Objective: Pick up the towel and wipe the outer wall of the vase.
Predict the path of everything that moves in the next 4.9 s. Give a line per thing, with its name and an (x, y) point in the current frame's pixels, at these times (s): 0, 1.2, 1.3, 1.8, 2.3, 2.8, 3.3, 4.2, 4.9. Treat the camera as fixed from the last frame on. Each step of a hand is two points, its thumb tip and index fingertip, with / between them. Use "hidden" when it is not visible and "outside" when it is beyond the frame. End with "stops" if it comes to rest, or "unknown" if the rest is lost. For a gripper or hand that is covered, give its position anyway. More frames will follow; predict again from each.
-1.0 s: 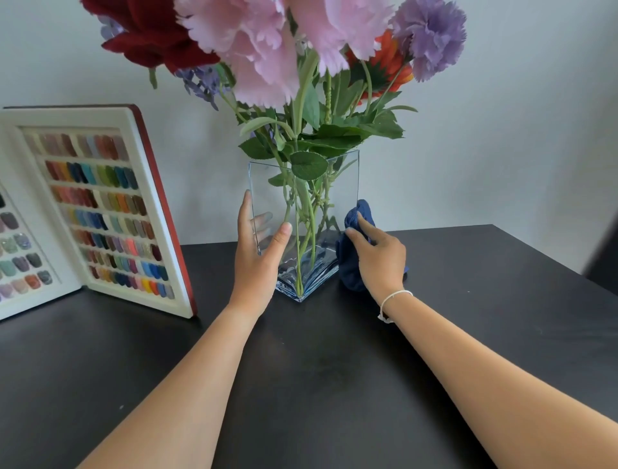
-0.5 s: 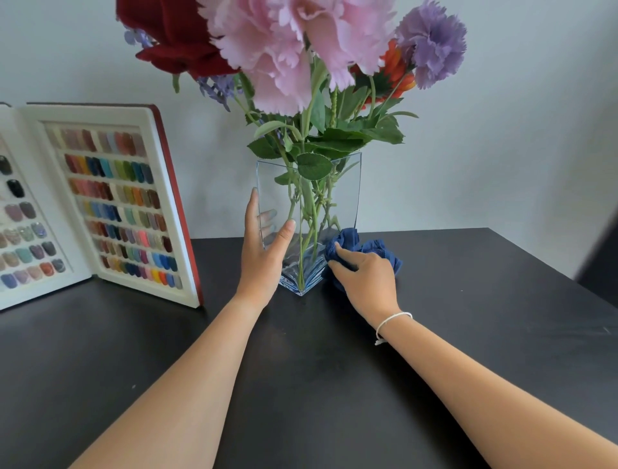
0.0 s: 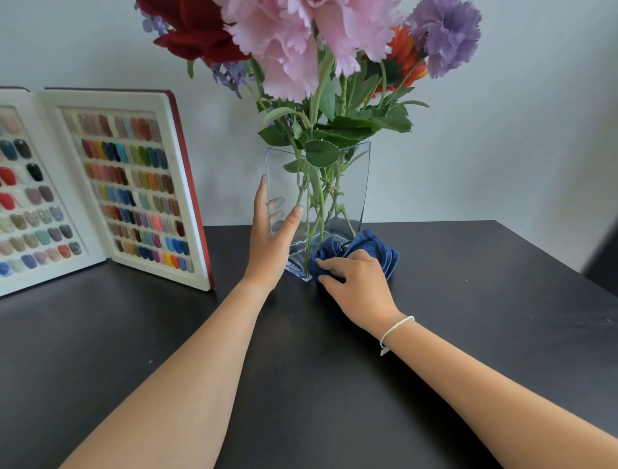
blue towel: (362, 253) (336, 273) (351, 273) (387, 249) (393, 251) (394, 259) (394, 276) (373, 352) (493, 357)
left hand: (298, 205)/(266, 174) (300, 207)/(264, 173) (310, 212)/(264, 173) (300, 213)/(262, 173) (295, 208)/(272, 178) (292, 213)/(274, 182) (306, 216)/(306, 199) (381, 235)/(407, 241) (411, 276)/(447, 242)
right hand: (320, 273)/(315, 255) (320, 262)/(307, 257) (343, 243)/(337, 238) (407, 215)/(395, 206) (415, 211)/(397, 207) (421, 218)/(402, 213) (413, 231)/(392, 224) (435, 291)/(443, 283) (576, 253)/(546, 249)

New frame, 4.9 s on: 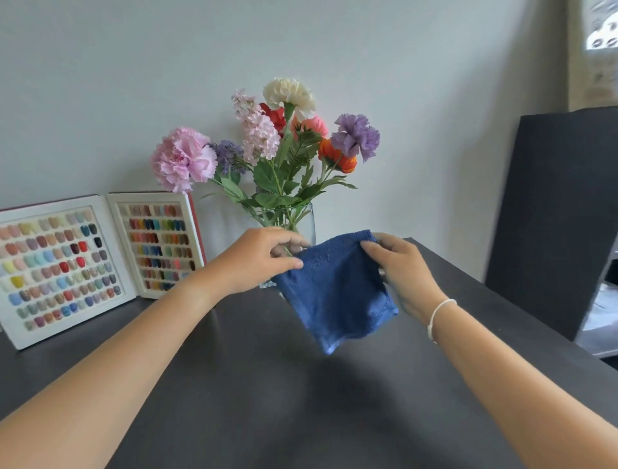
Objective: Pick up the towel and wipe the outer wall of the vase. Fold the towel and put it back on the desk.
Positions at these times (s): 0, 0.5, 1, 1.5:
blue towel: (336, 288) (425, 311) (462, 308) (523, 383)
left hand: (301, 261)/(313, 246) (395, 295)/(399, 282) (408, 276)/(418, 277) (453, 333)/(453, 327)
right hand: (360, 244)/(350, 244) (429, 245)/(416, 244) (494, 254)/(483, 256) (526, 306)/(520, 311)

